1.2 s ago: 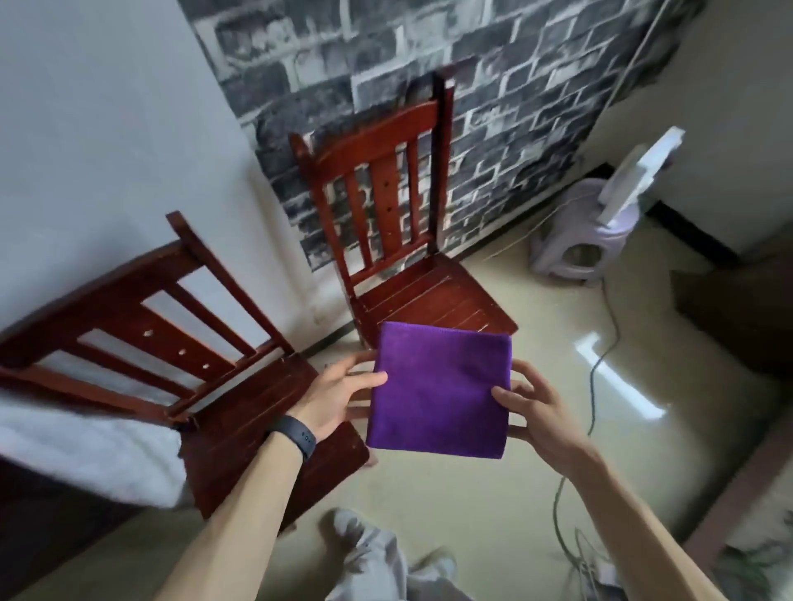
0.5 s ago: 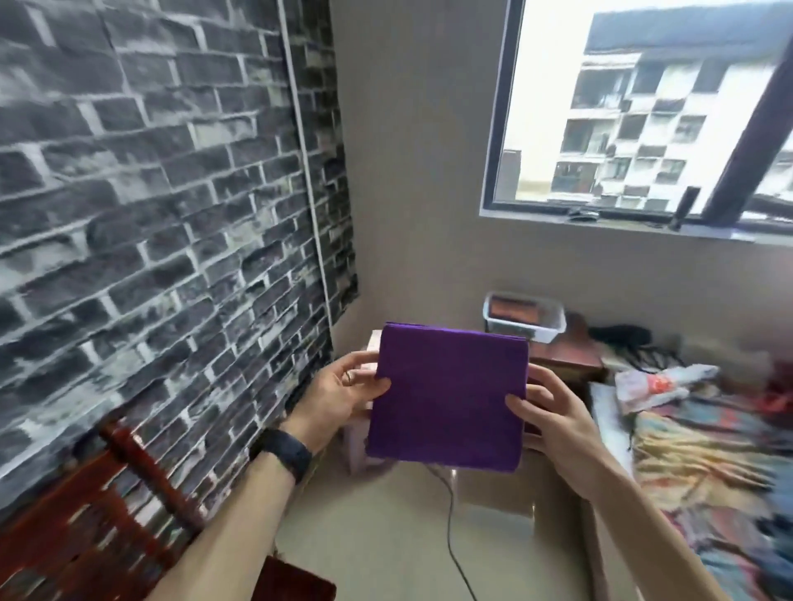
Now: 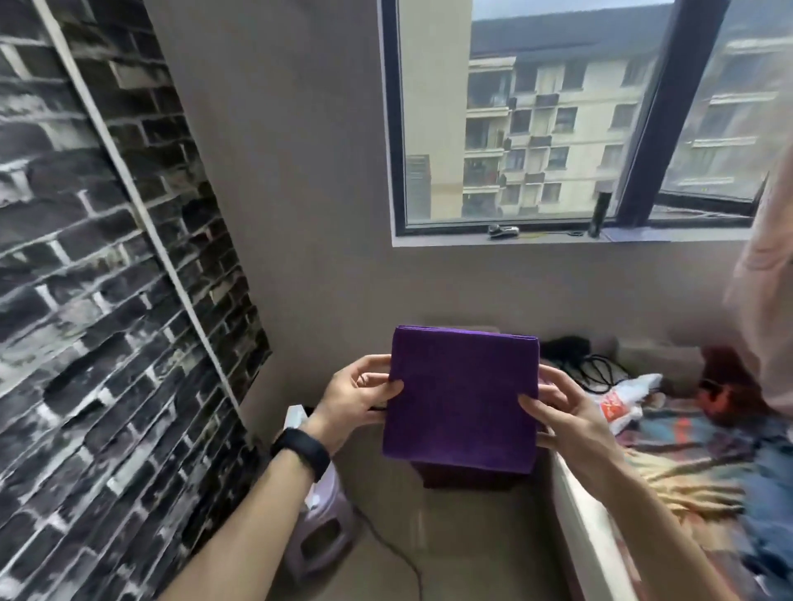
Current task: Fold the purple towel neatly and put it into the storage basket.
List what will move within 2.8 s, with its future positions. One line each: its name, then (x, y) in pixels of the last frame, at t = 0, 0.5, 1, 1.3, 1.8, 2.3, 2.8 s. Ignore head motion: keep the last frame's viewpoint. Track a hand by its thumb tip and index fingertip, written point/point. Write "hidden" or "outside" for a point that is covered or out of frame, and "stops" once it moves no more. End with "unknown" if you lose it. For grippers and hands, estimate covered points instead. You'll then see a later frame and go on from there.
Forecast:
folded purple towel: (462, 398) (486, 305) (460, 335) (458, 342) (452, 339) (453, 335) (450, 345)
left hand: (401, 385)/(399, 365) (449, 302)/(446, 296) (433, 331)/(431, 331) (433, 336)/(431, 336) (430, 335)/(427, 338) (437, 330)/(427, 325) (446, 345)/(441, 335)
right hand: (521, 400)/(519, 368) (521, 301)/(518, 288) (483, 330)/(481, 326) (480, 338)/(478, 336) (471, 332)/(472, 331) (471, 332)/(479, 331) (457, 347)/(459, 339)

